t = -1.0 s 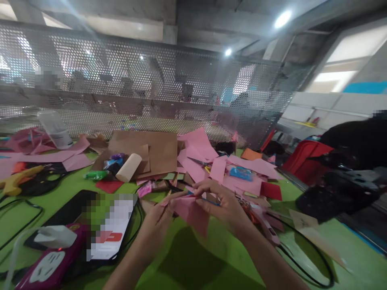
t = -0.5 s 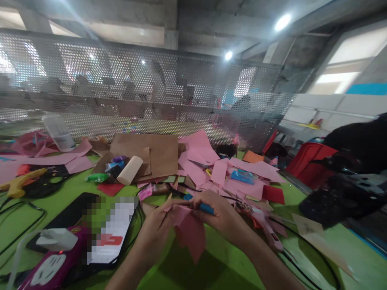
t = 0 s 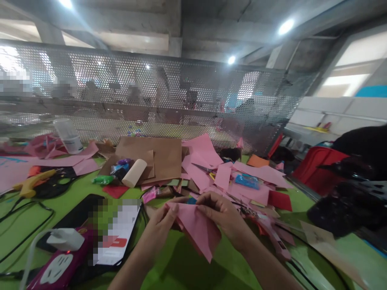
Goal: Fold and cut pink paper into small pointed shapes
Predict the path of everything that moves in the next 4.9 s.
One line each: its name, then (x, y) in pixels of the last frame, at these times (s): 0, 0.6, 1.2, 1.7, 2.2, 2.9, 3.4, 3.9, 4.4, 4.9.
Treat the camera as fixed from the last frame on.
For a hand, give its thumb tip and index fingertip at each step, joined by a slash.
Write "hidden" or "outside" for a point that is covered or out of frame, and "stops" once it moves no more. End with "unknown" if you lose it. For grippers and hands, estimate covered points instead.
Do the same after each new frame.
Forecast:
folded pink paper: (198, 226) (198, 222) (196, 229) (196, 227) (197, 223) (201, 224) (188, 194) (203, 201) (201, 206) (199, 212)
left hand: (181, 203)/(187, 201) (183, 216)/(192, 209) (187, 223)/(192, 226) (193, 222)/(198, 226) (184, 205)/(189, 212) (189, 219)/(196, 218) (173, 199)/(174, 191) (184, 206)/(189, 199) (180, 208)/(185, 212) (181, 210)/(185, 218)
right hand: (197, 205)/(198, 205) (200, 204)/(199, 205) (191, 210)/(194, 213) (191, 210)/(200, 214) (193, 208)/(194, 199) (196, 211)/(196, 190) (203, 200)/(194, 199) (192, 208)/(189, 217) (194, 211)/(193, 207) (187, 209)/(188, 205)

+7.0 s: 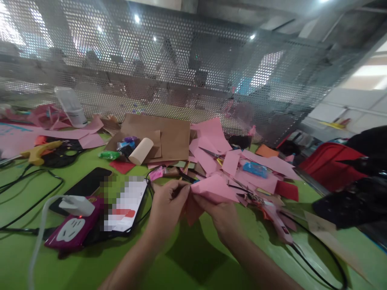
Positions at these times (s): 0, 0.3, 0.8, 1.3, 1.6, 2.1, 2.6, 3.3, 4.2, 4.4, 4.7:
folded pink paper: (210, 192) (208, 191) (209, 191) (207, 190) (206, 189) (205, 189) (204, 189) (199, 190) (200, 194) (199, 200) (204, 199)
left hand: (189, 186)/(194, 189) (189, 185)/(193, 187) (190, 186)/(194, 184) (191, 188)/(194, 182) (190, 188)/(192, 181) (191, 186)/(190, 182) (189, 184)/(190, 185) (184, 181)/(185, 183) (186, 186)/(189, 187) (193, 193)/(197, 194) (194, 192)/(197, 193)
right hand: (193, 195)/(192, 190) (193, 194)/(191, 186) (192, 198)/(187, 196) (197, 192)/(196, 186) (202, 189)/(196, 184) (200, 189)/(193, 186) (196, 191)/(188, 186) (187, 202)/(187, 191) (208, 186)/(217, 163) (200, 194)/(198, 191) (207, 188)/(207, 190)

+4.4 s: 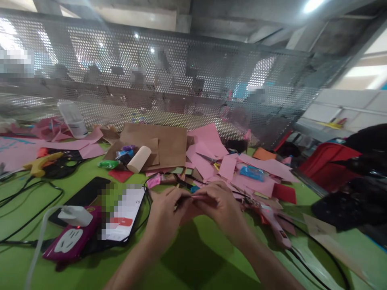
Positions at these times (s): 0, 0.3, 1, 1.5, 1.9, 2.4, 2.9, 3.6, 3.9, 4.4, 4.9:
folded pink paper: (193, 206) (198, 205) (202, 210) (208, 200) (208, 200) (203, 203) (204, 206) (208, 217) (209, 219) (209, 213) (199, 211)
left hand: (187, 199)/(192, 200) (189, 198)/(192, 199) (188, 202)/(193, 204) (184, 193)/(184, 186) (181, 192)/(181, 180) (179, 191)/(179, 188) (183, 190)/(187, 191) (185, 199)/(187, 204) (189, 203)/(190, 206) (190, 204)/(194, 195) (184, 195)/(187, 197)
right hand: (194, 199)/(193, 196) (200, 193)/(201, 195) (200, 197)/(200, 197) (209, 187)/(211, 191) (210, 187)/(211, 191) (207, 191)/(208, 193) (207, 192)/(207, 195) (203, 198)/(203, 196) (195, 203)/(200, 207) (199, 199)/(200, 201) (195, 202)/(199, 207)

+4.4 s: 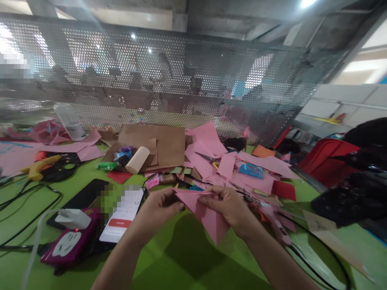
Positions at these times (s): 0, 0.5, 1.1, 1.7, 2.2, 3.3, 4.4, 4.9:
folded pink paper: (207, 212) (198, 211) (199, 218) (199, 218) (198, 218) (201, 220) (203, 210) (203, 210)
left hand: (188, 204)/(193, 194) (183, 195)/(185, 197) (184, 199)/(186, 205) (185, 200)/(186, 207) (184, 202)/(183, 209) (186, 206)/(189, 209) (185, 192)/(187, 202) (184, 198)/(186, 203)

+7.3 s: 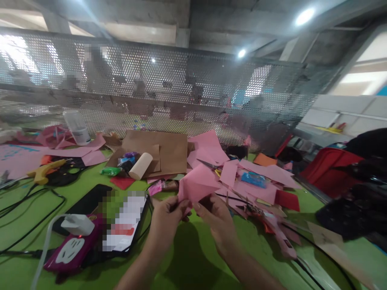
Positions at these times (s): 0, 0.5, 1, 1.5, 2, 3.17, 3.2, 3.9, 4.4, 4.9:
folded pink paper: (197, 184) (199, 186) (201, 188) (201, 190) (201, 189) (199, 188) (198, 188) (201, 221) (213, 217) (205, 228)
left hand: (193, 200)/(190, 209) (193, 202)/(193, 212) (194, 201)/(192, 214) (189, 198)/(196, 217) (191, 200)/(194, 216) (188, 199)/(188, 219) (187, 198)/(186, 218) (189, 220)/(189, 233) (184, 207)/(186, 219) (191, 215)/(196, 223)
right hand: (195, 201)/(196, 197) (195, 200)/(197, 204) (193, 201)/(196, 206) (196, 200)/(197, 206) (197, 199)/(199, 211) (199, 198)/(200, 197) (201, 197)/(203, 194) (195, 212)/(198, 213) (209, 201)/(210, 204) (198, 212)/(196, 210)

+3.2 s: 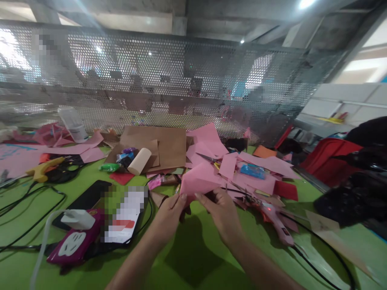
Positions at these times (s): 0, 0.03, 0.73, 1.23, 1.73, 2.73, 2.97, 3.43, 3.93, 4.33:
folded pink paper: (198, 180) (197, 180) (200, 213) (212, 209) (204, 219) (205, 207) (206, 211) (202, 210) (199, 208) (190, 203)
left hand: (187, 192)/(187, 211) (186, 191)/(186, 210) (189, 213)/(189, 224) (184, 199)/(186, 211) (191, 207)/(195, 215) (189, 195)/(193, 194) (194, 198)/(200, 202) (190, 193)/(196, 195) (191, 193)/(194, 189) (187, 187)/(186, 183)
right hand: (198, 191)/(200, 190) (200, 190)/(202, 187) (194, 204)/(198, 205) (208, 193)/(210, 196) (198, 204)/(196, 202) (213, 193)/(201, 189) (211, 194)/(201, 195) (205, 195)/(197, 194) (204, 195)/(195, 192) (207, 194)/(195, 190)

